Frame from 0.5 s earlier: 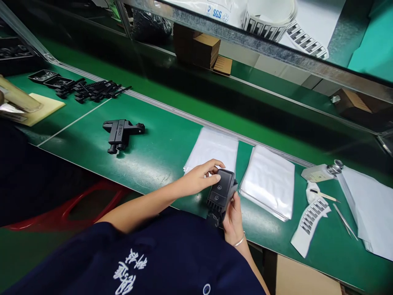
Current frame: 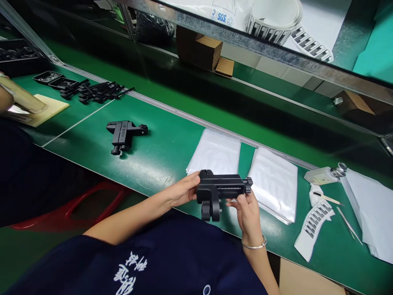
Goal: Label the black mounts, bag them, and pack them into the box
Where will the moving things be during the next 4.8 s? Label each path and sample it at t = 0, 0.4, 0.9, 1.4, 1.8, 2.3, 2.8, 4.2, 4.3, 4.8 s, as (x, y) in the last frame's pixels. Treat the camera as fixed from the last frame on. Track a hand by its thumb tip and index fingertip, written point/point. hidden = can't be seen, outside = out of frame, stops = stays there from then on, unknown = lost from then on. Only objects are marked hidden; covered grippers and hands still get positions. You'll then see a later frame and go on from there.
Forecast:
black plastic mount: (219, 188) (205, 193) (209, 191) (211, 185) (217, 186) (217, 186) (217, 186) (214, 192) stops
strip of barcode labels: (313, 226) (313, 226) (313, 226) (305, 241) (301, 251) (287, 250) (285, 257) (310, 226) stops
small barcode sticker: hidden hidden hidden hidden hidden (288, 260) (333, 280) (219, 194) stops
left hand: (201, 179)/(209, 176) (207, 170)/(215, 177) (216, 172)/(223, 175) (215, 169)/(215, 168) (282, 238)/(279, 223) (286, 255)/(285, 256) (284, 269)/(291, 263) (210, 188)/(217, 178) stops
right hand: (239, 195)/(236, 188) (214, 205)/(221, 192) (309, 235)/(315, 234) (303, 266)/(304, 269) (295, 269)/(297, 263) (293, 270)/(292, 267) (319, 287)/(317, 277) (225, 192)/(224, 198) stops

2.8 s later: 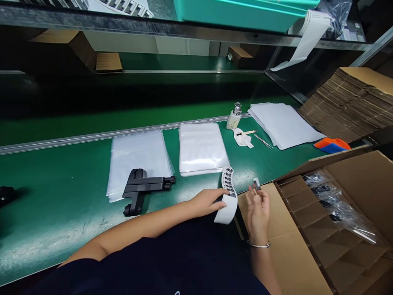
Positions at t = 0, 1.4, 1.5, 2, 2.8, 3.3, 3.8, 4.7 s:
black plastic mount: (144, 187) (143, 193) (143, 194) (142, 195) (142, 194) (150, 192) (146, 196) (155, 178)
strip of barcode labels: (228, 195) (240, 160) stops
small barcode sticker: (257, 184) (151, 191) (150, 192) (150, 193) (148, 193) (149, 195) (149, 198) (162, 183)
left hand: (227, 204)/(232, 195) (139, 193)/(144, 178) (139, 193)/(143, 178) (139, 193)/(143, 179) (140, 206)/(147, 200) (152, 202)/(157, 196) (130, 183)/(137, 178) (136, 193)/(143, 191)
right hand: (251, 196)/(251, 190) (154, 186)/(157, 191) (154, 186)/(158, 191) (154, 187)/(157, 192) (153, 186)/(158, 190) (163, 190)/(158, 178) (166, 196)/(158, 182) (185, 184)/(163, 181)

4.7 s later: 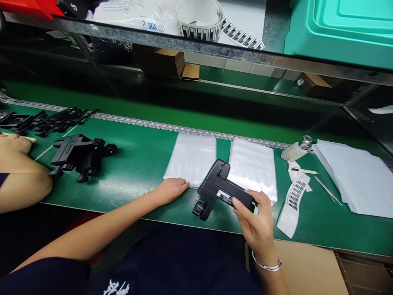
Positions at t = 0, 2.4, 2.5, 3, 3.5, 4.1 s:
black plastic mount: (221, 190) hidden (214, 209) (212, 200) (194, 194) (193, 203)
small barcode sticker: (225, 197) hidden (222, 201) (213, 198) (205, 200) (193, 203)
clear plastic bag: (192, 159) (195, 161) (195, 161) (190, 166) (200, 198) (198, 188)
left hand: (184, 187)/(188, 187) (196, 191)/(199, 194) (195, 191)/(199, 193) (194, 191)/(200, 189) (237, 233)/(256, 232) (198, 190)/(201, 176)

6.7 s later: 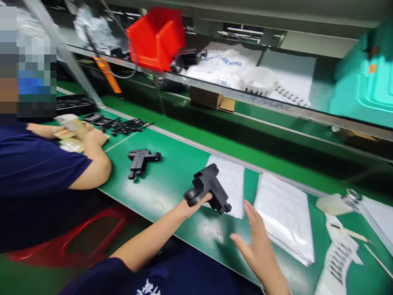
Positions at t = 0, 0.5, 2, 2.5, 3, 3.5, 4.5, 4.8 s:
black plastic mount: (209, 187) (237, 222) (238, 229) (228, 233) (236, 217) (237, 217) (231, 213) (230, 213)
left hand: (212, 195)/(213, 188) (230, 210)/(228, 207) (224, 217)/(228, 204) (213, 247)/(221, 219) (220, 203)/(224, 197) (224, 205)/(226, 197) (220, 209)/(221, 196) (220, 209)/(220, 195)
right hand: (230, 227)/(240, 202) (251, 239)/(250, 219) (266, 252)/(265, 238) (253, 225)/(246, 226) (256, 225)/(253, 222) (258, 220)/(253, 217) (256, 217)/(250, 215) (255, 216)/(247, 214)

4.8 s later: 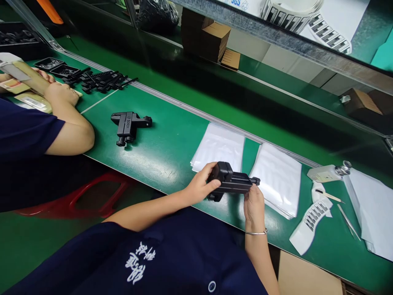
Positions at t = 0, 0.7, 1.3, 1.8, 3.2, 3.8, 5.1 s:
black plastic mount: (230, 182) (237, 192) (244, 201) (247, 196) (217, 175) (229, 182) (217, 175)
strip of barcode labels: (311, 224) (311, 224) (311, 224) (311, 224) (304, 228) (276, 242) (300, 224)
right hand: (253, 184)/(244, 182) (239, 204)/(247, 185) (248, 193)/(236, 189) (255, 210)/(251, 196) (299, 252)/(303, 257) (271, 267)/(274, 258) (303, 207)/(309, 207)

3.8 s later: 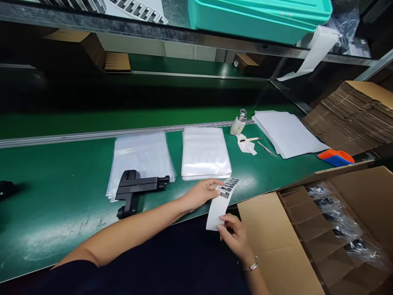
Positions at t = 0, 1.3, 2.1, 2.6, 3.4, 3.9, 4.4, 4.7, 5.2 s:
black plastic mount: (138, 188) (138, 187) (135, 194) (134, 195) (142, 194) (143, 194) (152, 193) (152, 192) (145, 191)
strip of barcode labels: (222, 202) (235, 174) (237, 172) stops
small barcode sticker: hidden (230, 151) (151, 193) (150, 193) (149, 194) (149, 194) (153, 195) stops
thin cream stick tool with dark tip: (250, 139) (250, 139) (250, 139) (250, 139) (250, 139) (250, 139) (247, 139) (248, 142) (195, 179)
left hand: (225, 192)/(225, 186) (125, 182)/(133, 170) (138, 191)/(142, 177) (138, 191)/(142, 177) (150, 202)/(156, 196) (136, 197)/(147, 187) (140, 199)/(148, 186) (141, 197)/(150, 186) (150, 196)/(156, 187)
right hand: (221, 227)/(219, 219) (225, 161)/(230, 157) (155, 186)/(159, 192) (155, 186)/(159, 192) (165, 191)/(162, 178) (183, 179)/(182, 166) (248, 137)/(250, 138) (252, 140)/(250, 139) (194, 178)/(193, 177)

